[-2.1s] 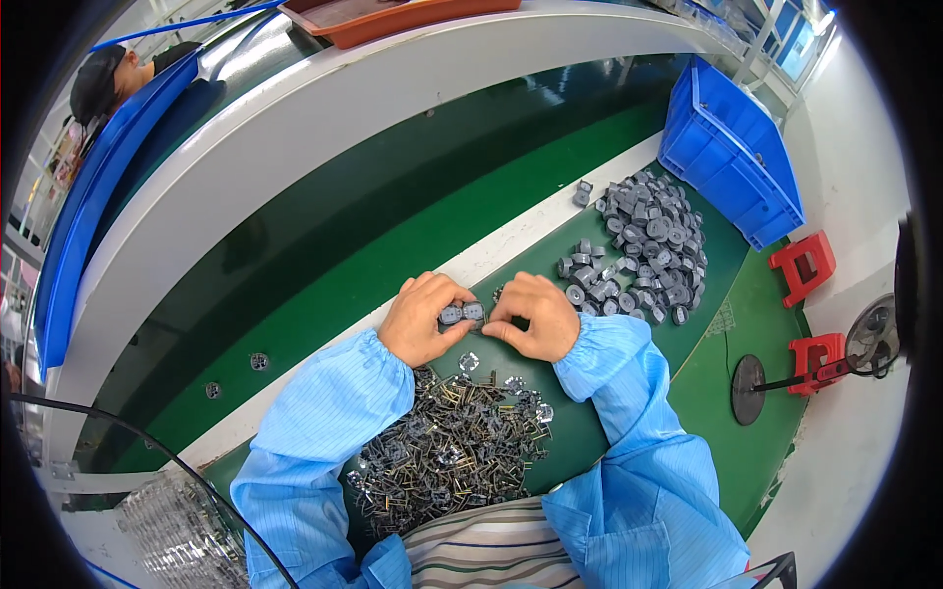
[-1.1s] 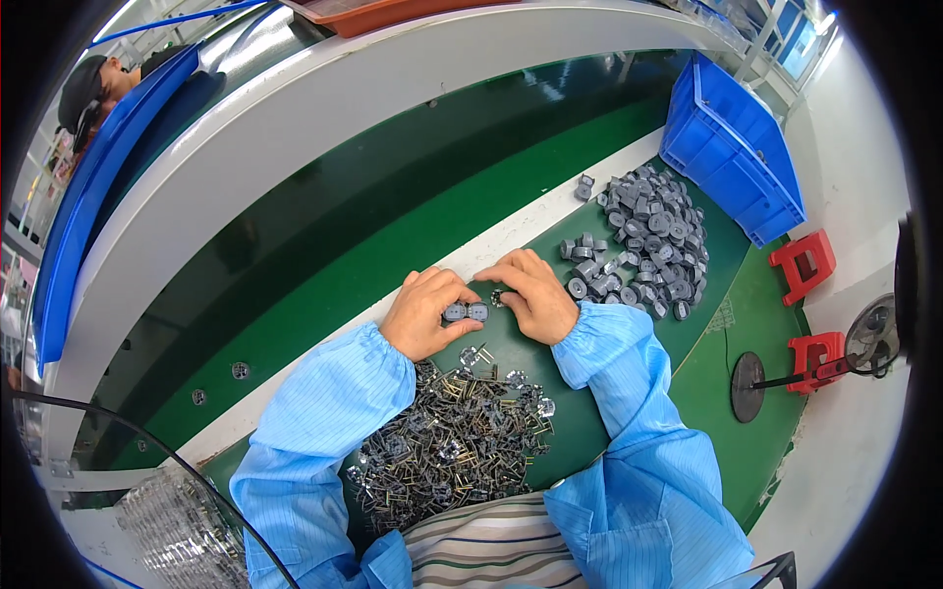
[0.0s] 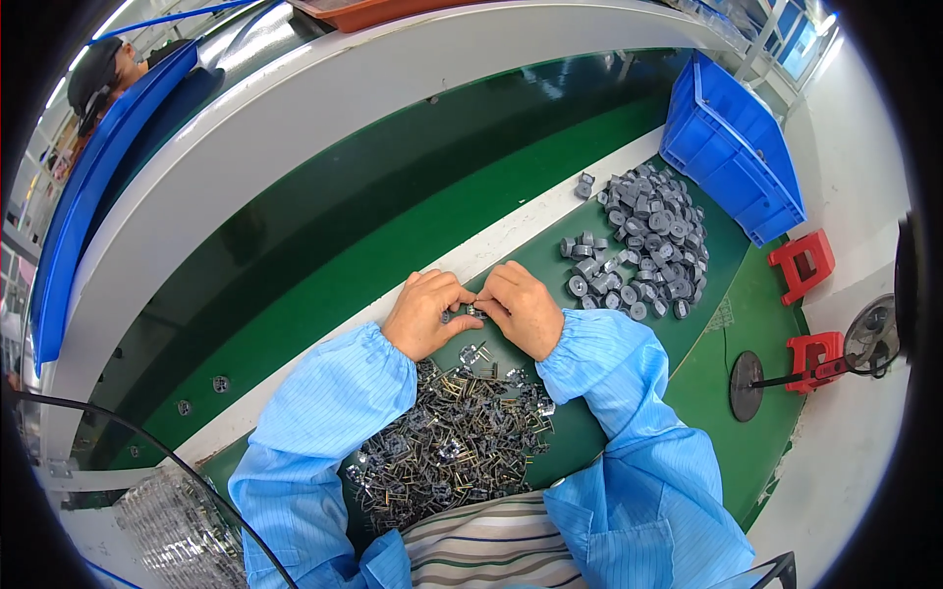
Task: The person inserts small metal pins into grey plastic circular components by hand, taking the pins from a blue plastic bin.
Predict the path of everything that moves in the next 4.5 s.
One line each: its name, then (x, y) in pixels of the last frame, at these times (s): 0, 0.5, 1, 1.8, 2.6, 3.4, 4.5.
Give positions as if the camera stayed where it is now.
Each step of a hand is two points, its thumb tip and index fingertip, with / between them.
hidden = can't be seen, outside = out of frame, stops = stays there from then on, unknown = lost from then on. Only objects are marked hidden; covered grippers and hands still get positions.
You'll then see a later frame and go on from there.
grey round plastic cap: (474, 312) (486, 305) (421, 247) (255, 328) stops
grey round plastic cap: (449, 314) (441, 315) (433, 316) (455, 309) (448, 299) (473, 312) (404, 255)
metal pin insert: (474, 311) (478, 305) (418, 244) (255, 327) stops
metal pin insert: hidden hidden hidden (497, 304) (497, 304) (474, 309) (405, 252)
left hand: (478, 327)/(472, 303) (476, 325)/(470, 302) (415, 264)/(409, 244) (463, 330)/(472, 302) (463, 315)/(461, 287) (473, 333)/(473, 304) (411, 269)/(404, 250)
right hand: (482, 306)/(492, 301) (479, 302)/(486, 290) (483, 344)/(476, 325) (493, 312)/(494, 301) (499, 299)/(504, 293) (477, 310)/(482, 304) (567, 262)/(574, 233)

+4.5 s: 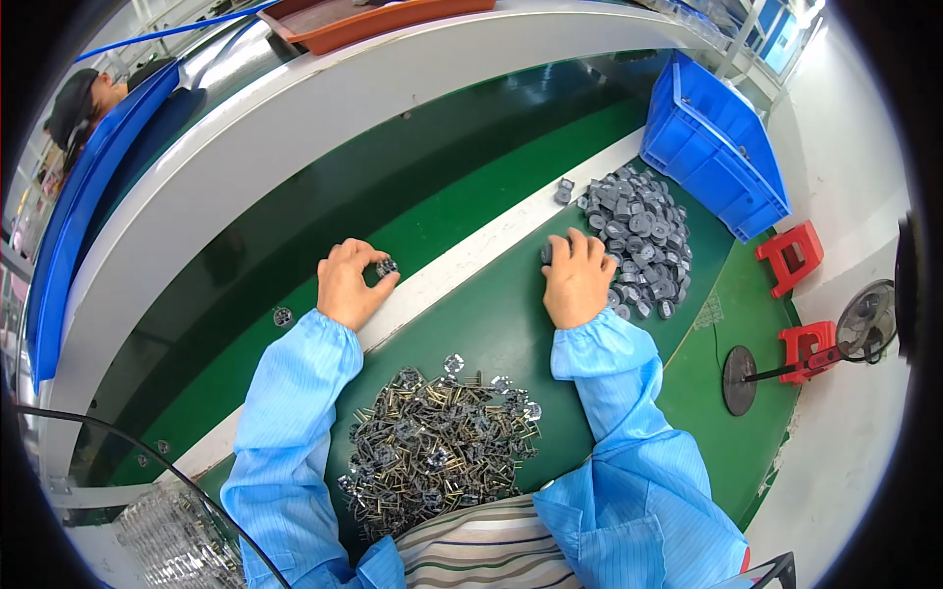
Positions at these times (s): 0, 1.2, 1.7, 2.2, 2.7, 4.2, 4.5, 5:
grey round plastic cap: (386, 268) (211, 386) stops
grey round plastic cap: hidden (429, 308) (432, 311) (438, 323) (437, 328) (332, 288) stops
metal pin insert: (386, 265) (211, 384) stops
metal pin insert: hidden (431, 369) (459, 300) (461, 308) (436, 327) (331, 285) stops
left hand: (395, 281)/(387, 263) (450, 323)/(459, 286) (453, 333)/(453, 296) (461, 341)/(450, 313) (464, 348)/(451, 320) (456, 331)/(449, 299) (448, 317)/(445, 289) (446, 323)/(453, 294)
right hand: (549, 268)/(554, 239) (456, 378)/(455, 369) (486, 304)/(487, 299) (483, 304)/(488, 298) (463, 323)/(469, 318) (480, 308)/(481, 299) (431, 404)/(415, 384) (484, 316)/(483, 303)

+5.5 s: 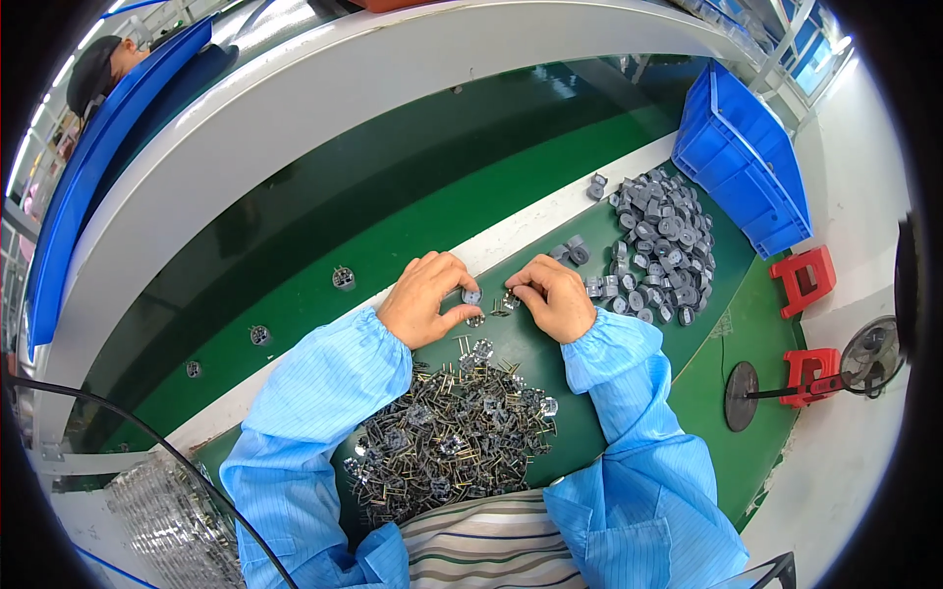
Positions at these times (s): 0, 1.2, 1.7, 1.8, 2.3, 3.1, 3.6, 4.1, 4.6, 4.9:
grey round plastic cap: (470, 296) (478, 312) (408, 245) (391, 255) (261, 339) stops
grey round plastic cap: hidden (556, 255) (518, 271) (490, 289) (467, 298) (473, 299) (477, 304) stops
metal pin insert: (510, 299) (479, 311) (408, 242) (391, 252) (261, 338) stops
metal pin insert: hidden hidden hidden hidden hidden (507, 302) (499, 299) (494, 304) (477, 307) (475, 307)
left hand: (470, 318)/(477, 284) (479, 326)/(476, 302) (418, 260)/(408, 231) (445, 274)/(436, 229) (473, 301)/(467, 290) (470, 317)/(481, 287) (479, 319)/(476, 295) stops
right hand: (521, 291)/(514, 281) (488, 308)/(495, 302) (526, 273)/(522, 260) (503, 288)/(501, 272) (526, 284)/(521, 267) (519, 302)/(513, 292) (513, 308)/(511, 301) (504, 297)/(507, 291) (490, 302)/(493, 296) (487, 305)/(496, 299)

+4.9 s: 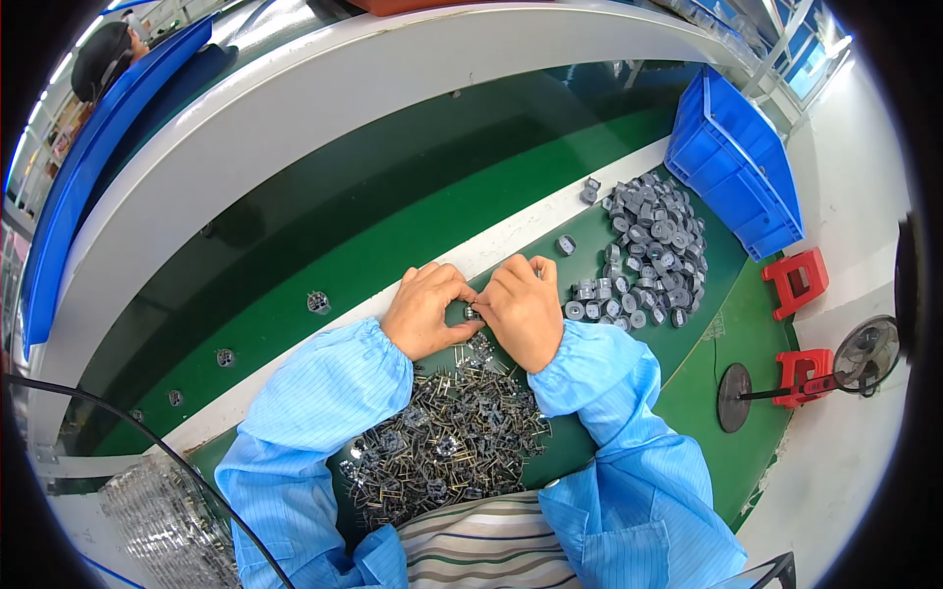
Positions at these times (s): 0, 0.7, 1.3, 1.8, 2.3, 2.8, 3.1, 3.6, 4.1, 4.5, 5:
grey round plastic cap: (471, 312) (405, 248) (343, 286) stops
grey round plastic cap: hidden (512, 291) (472, 307) (467, 303) (472, 309) (473, 313) (473, 315) (470, 315) (470, 314) (406, 251) (386, 262)
grey round plastic cap: (564, 244) (564, 244) (564, 244) (564, 244) (564, 244) (564, 244) (564, 244) (564, 244) (564, 244) (544, 253) (452, 301)
metal pin insert: (471, 311) (405, 245) (343, 283) stops
metal pin insert: hidden hidden (471, 345) (510, 293) (500, 293) (473, 311) (473, 313) (470, 313) (470, 312) (406, 248) (386, 259)
left hand: (473, 328)/(470, 303) (412, 260)/(403, 236) (469, 324)/(476, 305) (471, 322)/(464, 292) (475, 328)/(471, 300) (475, 331)/(469, 302) (475, 330)/(469, 304) (475, 330)/(469, 305) (474, 328)/(466, 305) (412, 264)/(403, 243) (468, 320)/(474, 289)
right hand: (482, 309)/(491, 302) (518, 285)/(519, 279) (477, 337)/(482, 335) (512, 283)/(528, 283) (505, 299)/(511, 287) (483, 301)/(487, 297) (484, 303)/(488, 298) (483, 308)/(489, 302) (479, 308)/(486, 294) (543, 265)/(542, 244) (484, 350)/(481, 342)

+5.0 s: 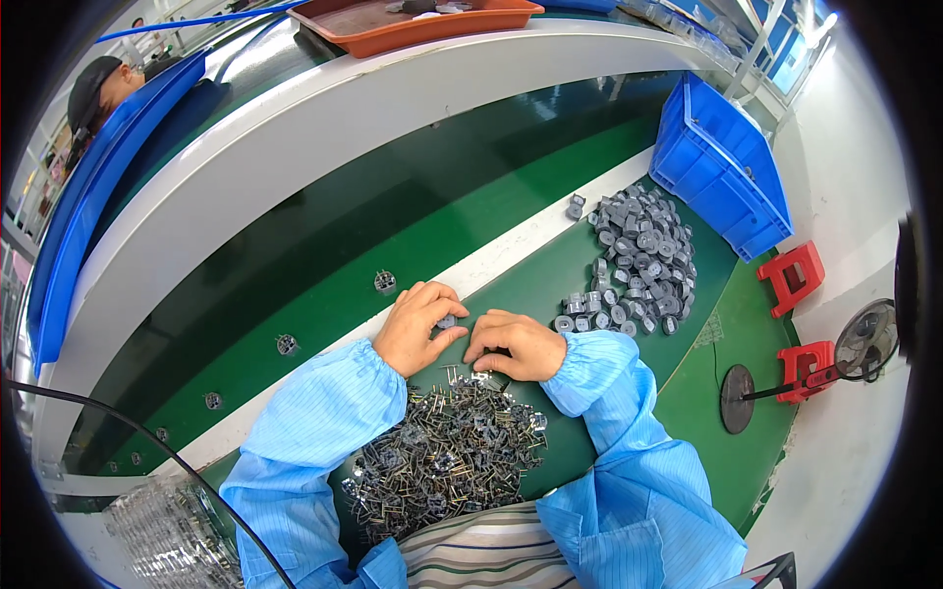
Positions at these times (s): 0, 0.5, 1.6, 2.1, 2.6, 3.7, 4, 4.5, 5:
grey round plastic cap: (445, 321) (448, 323) (461, 334) (461, 334) (465, 336) (404, 278) (373, 294) stops
metal pin insert: (480, 373) (474, 374) (496, 318) (487, 313) (478, 324) (404, 275) (373, 291) stops
left hand: (462, 339)/(466, 309) (465, 340)/(460, 313) (471, 350)/(471, 312) (470, 359)/(465, 322) (469, 356)/(460, 327) (410, 286)/(396, 256) (460, 329)/(453, 285) (460, 339)/(462, 308) (463, 336)/(464, 303)
right hand: (478, 368)/(475, 360) (474, 373)/(478, 365) (502, 323)/(503, 315) (495, 323)/(503, 314) (485, 317)/(492, 316) (572, 212)/(577, 187) (500, 300)/(482, 286) (472, 337)/(471, 310) (479, 329)/(480, 302)

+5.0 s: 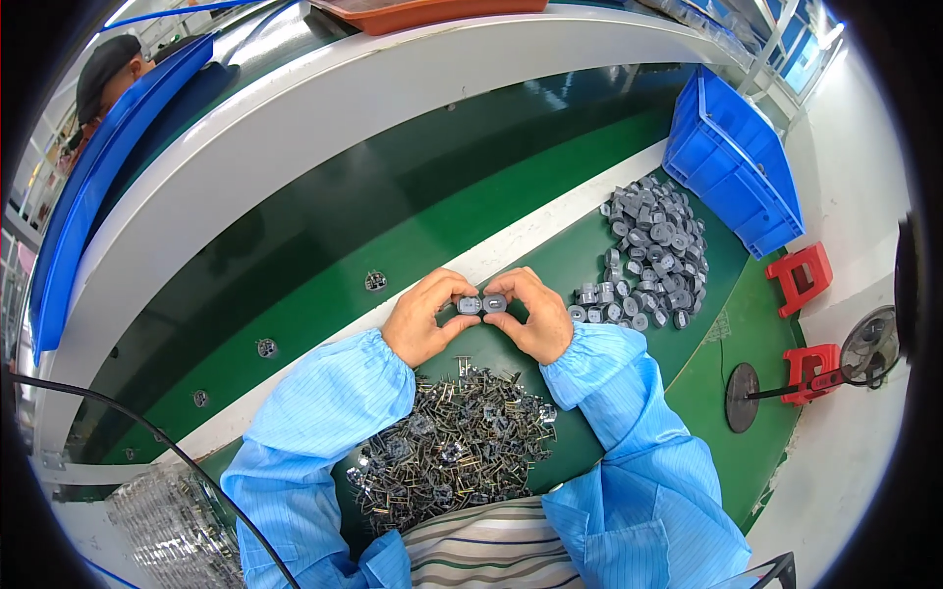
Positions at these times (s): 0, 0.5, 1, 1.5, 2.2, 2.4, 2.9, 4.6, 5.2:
grey round plastic cap: (494, 303) (490, 306) (466, 309) (466, 311) (474, 321) (474, 322) (479, 325) (366, 265) (366, 265)
grey round plastic cap: (469, 305) (467, 308) (455, 311) (445, 314) (455, 323) (452, 324) (454, 325) (456, 311) (463, 312)
metal pin insert: hidden hidden (460, 363) (503, 310) (476, 320) (474, 321) (479, 324) (366, 262) (366, 262)
metal pin insert: hidden hidden hidden hidden hidden hidden hidden (463, 359) (491, 306)
left hand: (474, 323)/(475, 290) (476, 321)/(479, 298) (470, 328)/(480, 296) (470, 330)/(467, 299) (479, 342)/(468, 314) (478, 342)/(468, 316) (480, 342)/(470, 318) (460, 337)/(469, 313) (466, 330)/(463, 301)
right hand: (490, 317)/(492, 289) (488, 318)/(491, 297) (469, 366)/(474, 358) (515, 314)/(530, 317) (485, 313)/(496, 312) (481, 318)/(497, 316) (478, 318)/(495, 315) (465, 361)/(470, 358) (503, 305)/(511, 296)

